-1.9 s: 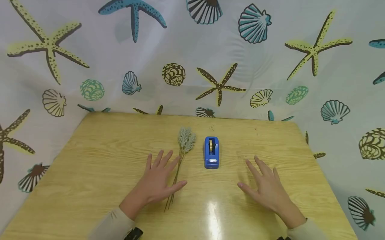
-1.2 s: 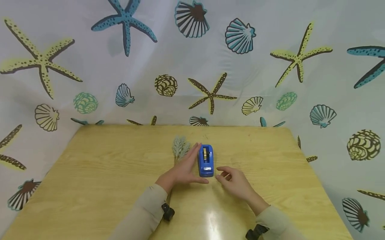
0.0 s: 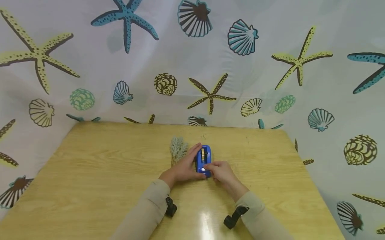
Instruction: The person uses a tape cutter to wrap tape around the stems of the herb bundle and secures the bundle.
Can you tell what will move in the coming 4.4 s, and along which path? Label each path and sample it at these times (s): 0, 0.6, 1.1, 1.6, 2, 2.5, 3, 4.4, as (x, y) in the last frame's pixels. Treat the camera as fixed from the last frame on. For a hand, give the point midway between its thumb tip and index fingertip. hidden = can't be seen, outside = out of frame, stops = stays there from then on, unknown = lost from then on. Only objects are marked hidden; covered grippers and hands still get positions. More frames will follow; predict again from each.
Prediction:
right hand: (194, 162) (194, 161) (194, 161) (196, 166) (196, 168) (197, 172) (197, 174) (198, 186)

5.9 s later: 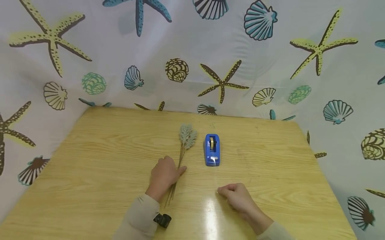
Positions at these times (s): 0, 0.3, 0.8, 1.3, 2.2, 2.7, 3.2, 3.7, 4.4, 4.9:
dried herb bundle: (182, 153) (182, 152) (175, 147) (171, 127) (184, 141) (178, 151) (162, 165) (176, 176) (225, 175) (240, 171)
left hand: (170, 162) (170, 167) (161, 165) (151, 141) (156, 150) (147, 158) (135, 168) (145, 174) (192, 169) (200, 168)
right hand: (205, 183) (205, 183) (204, 183) (206, 182) (206, 182) (207, 180) (209, 174) (207, 164) (207, 166) (205, 172)

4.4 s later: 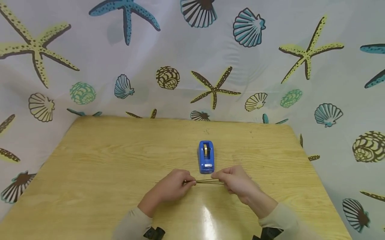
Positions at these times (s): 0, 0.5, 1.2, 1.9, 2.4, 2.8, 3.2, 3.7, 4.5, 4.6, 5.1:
dried herb bundle: (220, 182) (235, 178) (233, 174) (233, 178) (232, 182) (231, 179) (232, 180) (234, 178) (239, 176) stops
left hand: (186, 177) (194, 175) (197, 173) (197, 176) (196, 177) (195, 176) (198, 176) (197, 175) stops
right hand: (200, 174) (199, 180) (200, 184) (199, 187) (200, 188) (199, 189) (199, 189) (205, 175) (201, 173) (203, 173) (204, 175)

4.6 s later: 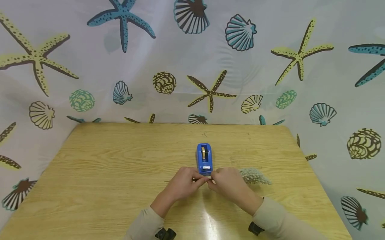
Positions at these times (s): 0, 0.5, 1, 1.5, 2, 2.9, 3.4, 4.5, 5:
dried herb bundle: (237, 177) (236, 179) (235, 179) (236, 180) (237, 180) (236, 183) stops
left hand: (197, 173) (196, 175) (196, 175) (195, 175) (193, 176) (192, 176) (192, 176) stops

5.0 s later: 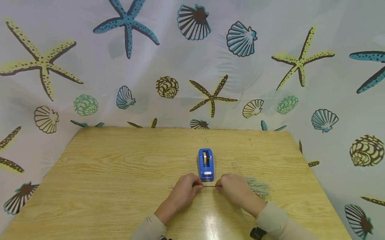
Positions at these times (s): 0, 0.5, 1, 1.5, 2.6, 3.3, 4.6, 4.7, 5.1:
dried herb bundle: (237, 187) (237, 186) (236, 185) (237, 183) (236, 182) (235, 181) (233, 176) stops
left hand: (192, 180) (192, 179) (192, 178) (192, 177) (191, 175) (191, 174) (191, 172) (193, 166) (193, 155)
right hand: (204, 181) (204, 181) (202, 179) (203, 178) (202, 176) (200, 176) stops

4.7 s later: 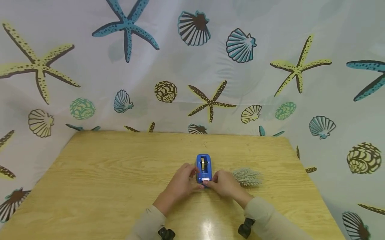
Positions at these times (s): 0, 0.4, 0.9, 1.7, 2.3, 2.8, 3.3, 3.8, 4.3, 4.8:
left hand: (192, 171) (191, 159) (192, 163) (192, 163) (191, 163) (193, 175) (190, 181) (194, 180) stops

